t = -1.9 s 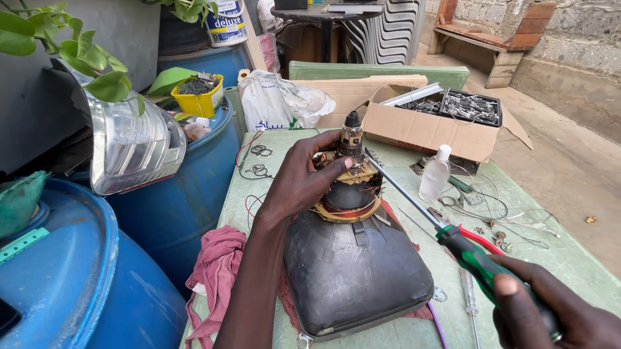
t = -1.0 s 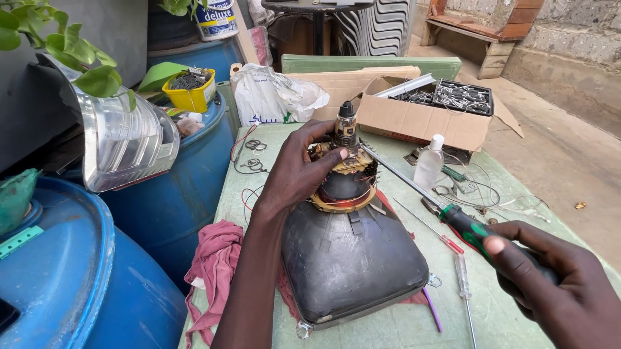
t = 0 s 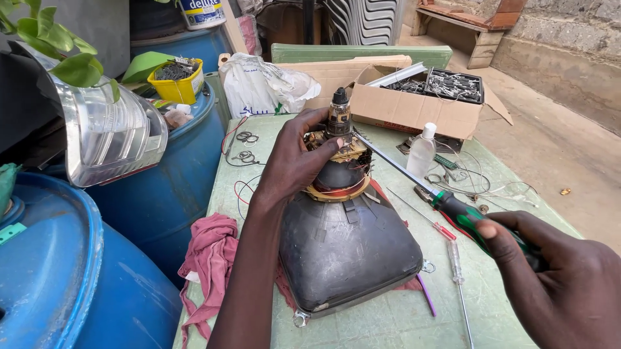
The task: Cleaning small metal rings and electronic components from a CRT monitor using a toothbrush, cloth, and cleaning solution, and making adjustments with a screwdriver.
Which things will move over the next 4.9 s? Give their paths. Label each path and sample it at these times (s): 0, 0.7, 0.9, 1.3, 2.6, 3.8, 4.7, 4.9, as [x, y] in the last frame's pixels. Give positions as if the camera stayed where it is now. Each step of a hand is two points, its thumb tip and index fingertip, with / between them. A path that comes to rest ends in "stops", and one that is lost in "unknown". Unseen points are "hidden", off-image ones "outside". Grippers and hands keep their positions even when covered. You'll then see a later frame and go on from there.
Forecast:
green and black screwdriver: [454, 209] [455, 212] [443, 216] [454, 214] [480, 235] [451, 221] [453, 208] [463, 199]
left hand: [344, 138]/[350, 110] [343, 139]/[353, 109] [343, 138]/[354, 113] [344, 139]/[355, 118] [346, 140]/[353, 112] [349, 138]/[349, 119] stops
right hand: [487, 224]/[484, 228] [464, 250]/[482, 224] [456, 251]/[464, 221] [463, 252]/[483, 220] [480, 253]/[487, 252] [459, 251]/[461, 215] [484, 226]/[490, 197] [486, 238]/[513, 208]

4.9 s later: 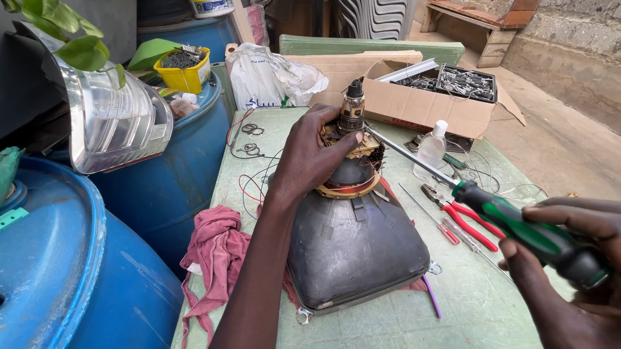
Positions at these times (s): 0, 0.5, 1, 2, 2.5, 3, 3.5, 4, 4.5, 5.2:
green and black screwdriver: [480, 201] [482, 198] [477, 199] [475, 206] [479, 199] [473, 206] [476, 201] [468, 207] [454, 220] [470, 201]
right hand: [504, 242]/[534, 211] [527, 226]/[553, 202] [529, 221]/[559, 191] [530, 226]/[530, 206] [531, 220]/[533, 201] [496, 245]/[554, 204] [512, 232]/[528, 220] [499, 251]/[532, 221] [472, 256]/[495, 233] [511, 242]/[549, 220]

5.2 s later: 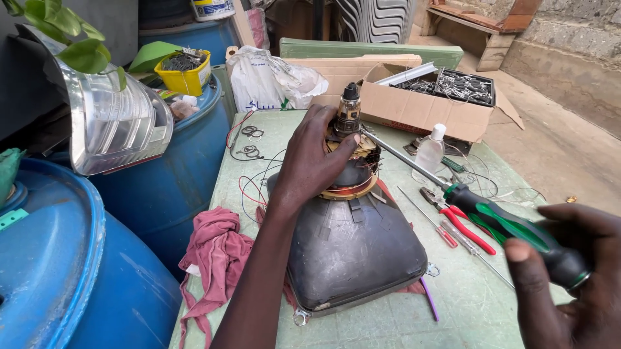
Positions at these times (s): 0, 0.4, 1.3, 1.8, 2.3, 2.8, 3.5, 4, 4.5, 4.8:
green and black screwdriver: [468, 204] [469, 204] [459, 211] [458, 214] [465, 218] [446, 230] [451, 224] [456, 213] [453, 207] [451, 201]
left hand: [356, 136]/[348, 122] [352, 123]/[353, 102] [348, 98]/[351, 84] [347, 130]/[350, 99] [345, 136]/[347, 103] stops
right hand: [508, 245]/[546, 223] [514, 237]/[528, 230] [484, 252]/[503, 216] [480, 260]/[520, 230] [490, 252]/[523, 232] [463, 261]/[467, 247] [459, 257]/[461, 215] [467, 247]/[465, 196] [466, 226]/[449, 197] [464, 245]/[461, 192]

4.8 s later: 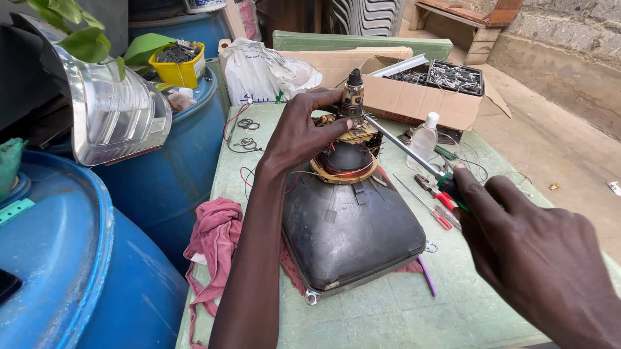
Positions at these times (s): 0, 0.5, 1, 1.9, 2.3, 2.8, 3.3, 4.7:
green and black screwdriver: [448, 182] [462, 186] [459, 191] [455, 193] [454, 197] [458, 223] [428, 218] [430, 216]
black CRT tube: [351, 204] [350, 206] [350, 205] [352, 207] [353, 207] [355, 204] [363, 192] [352, 215]
left hand: [349, 123]/[351, 90] [349, 124]/[354, 91] [350, 125]/[350, 91] [354, 125]/[366, 99] [354, 125]/[363, 99] [350, 116]/[356, 95] [350, 108]/[352, 89] [299, 278]/[292, 252]
right hand: [461, 223]/[457, 174] [466, 206]/[460, 176] [473, 190]/[449, 202] [465, 194]/[441, 181] [466, 193]/[456, 221] [461, 235]/[459, 218] [426, 231]/[431, 214] [388, 267]/[413, 204]

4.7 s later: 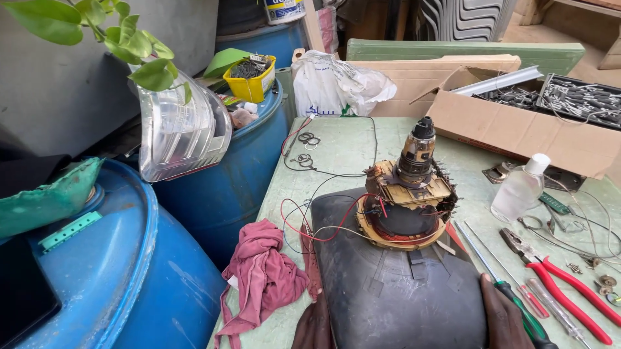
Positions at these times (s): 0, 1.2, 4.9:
black CRT tube: [400, 267] [386, 214] [395, 211]
bunch of small metal rings: [306, 150] [306, 150] [314, 159]
left hand: [325, 328]/[324, 294] [333, 286]/[319, 229] [312, 168]/[315, 160]
right hand: [436, 344]/[485, 269] [405, 302]/[451, 223] unknown

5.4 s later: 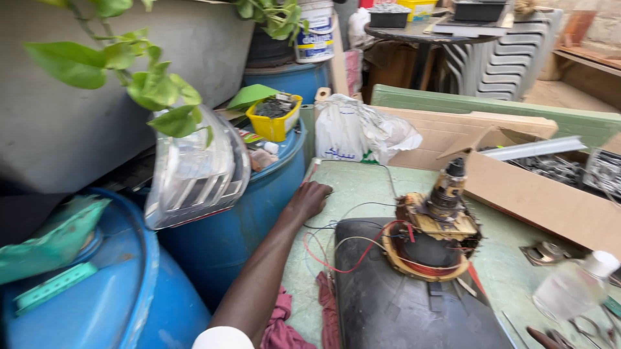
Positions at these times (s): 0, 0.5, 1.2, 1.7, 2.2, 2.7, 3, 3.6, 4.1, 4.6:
bunch of small metal rings: [324, 191] [319, 176] outside outside stops
clear bottle with white cap: [572, 288] [572, 288] [572, 288] [572, 288] [572, 288] [572, 288] [572, 288] [572, 288] outside outside
left hand: [322, 198]/[329, 192] [316, 171]/[317, 162] outside outside outside outside outside outside outside outside

